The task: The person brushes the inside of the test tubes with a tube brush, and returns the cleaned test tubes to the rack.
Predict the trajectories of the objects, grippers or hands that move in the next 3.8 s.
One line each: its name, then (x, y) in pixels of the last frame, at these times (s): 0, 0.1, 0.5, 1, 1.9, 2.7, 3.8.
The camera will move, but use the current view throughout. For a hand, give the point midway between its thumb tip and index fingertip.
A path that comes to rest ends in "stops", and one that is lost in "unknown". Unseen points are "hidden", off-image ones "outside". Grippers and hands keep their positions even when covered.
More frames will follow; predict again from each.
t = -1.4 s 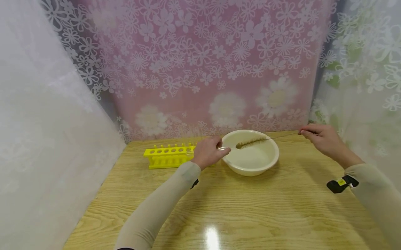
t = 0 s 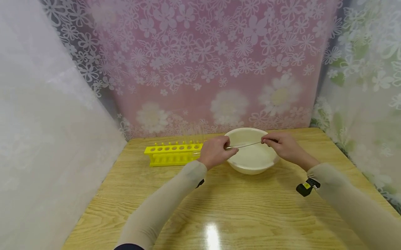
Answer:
left hand: (235, 149) (237, 150) (239, 149) (240, 148) stops
right hand: (266, 140) (262, 141) (256, 143) (263, 145) (267, 147) (267, 150) (266, 150)

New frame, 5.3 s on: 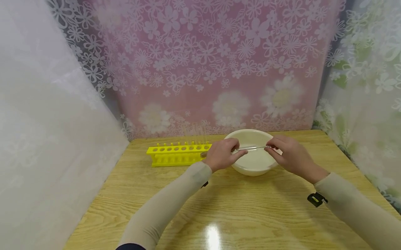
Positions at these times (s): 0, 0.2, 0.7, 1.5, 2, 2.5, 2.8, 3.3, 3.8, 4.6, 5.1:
clear glass test tube: (228, 151) (228, 151) (229, 151) (228, 151) (228, 152) (229, 152) (229, 151) (224, 151) (218, 153) (222, 151) (226, 150)
wire-handled tube brush: (239, 150) (239, 151) (240, 151) (239, 151) (240, 152) (243, 152) (247, 150) (265, 149) (279, 146) (259, 147) (239, 149)
left hand: (245, 152) (245, 153) (246, 153) (245, 153) (245, 154) (246, 154) (246, 153) (240, 153) (233, 153) (237, 152) (241, 152)
right hand: (269, 149) (271, 152) (272, 154) (268, 151) (268, 157) (272, 154) (276, 153) (292, 149) (310, 144) (288, 145) (265, 148)

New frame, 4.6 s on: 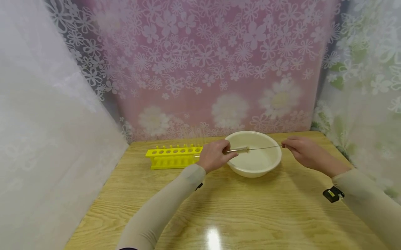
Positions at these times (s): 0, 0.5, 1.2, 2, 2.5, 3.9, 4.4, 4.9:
wire-handled tube brush: (258, 149) (238, 151) (235, 151) (262, 147) (277, 144) (234, 153) (234, 152) (241, 152)
right hand: (287, 147) (264, 150) (261, 150) (290, 144) (306, 140) (261, 151) (261, 151) (269, 149)

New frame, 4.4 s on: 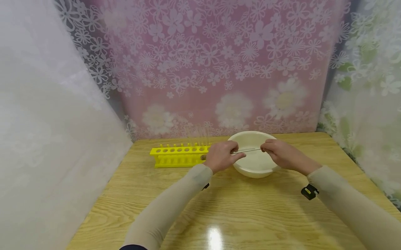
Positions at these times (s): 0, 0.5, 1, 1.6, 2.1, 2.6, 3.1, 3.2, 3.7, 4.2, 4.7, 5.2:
clear glass test tube: (228, 153) (231, 154) (222, 153) (215, 154) (216, 154) (220, 152) (222, 150) (222, 150) (224, 150) (224, 150) (216, 144) (194, 128)
wire-handled tube brush: (239, 152) (245, 152) (269, 145) (289, 140) (290, 141) stops
left hand: (243, 155) (244, 156) (236, 155) (230, 155) (233, 155) (236, 154) (238, 154) (238, 154) (238, 153) (238, 153) (233, 143) (210, 121)
right hand: (265, 151) (274, 150) (297, 141) (318, 137) (320, 138) (319, 137) stops

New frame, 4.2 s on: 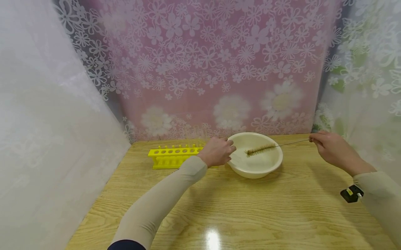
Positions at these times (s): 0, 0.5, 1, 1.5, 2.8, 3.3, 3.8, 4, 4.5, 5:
clear glass test tube: (221, 151) (214, 145) (192, 129) (175, 123) (177, 132) (178, 136) stops
wire-handled tube brush: (285, 144) (285, 145) (285, 145) (285, 145) (284, 145) (284, 145) (281, 145) (280, 146) (275, 148) (274, 150)
left hand: (235, 154) (231, 144) (208, 122) (184, 116) (185, 132) (188, 141) (188, 143) (188, 143) (186, 146) (189, 149)
right hand: (313, 139) (313, 140) (312, 140) (311, 139) (310, 140) (310, 139) (306, 140) (304, 141) (296, 143) (296, 145)

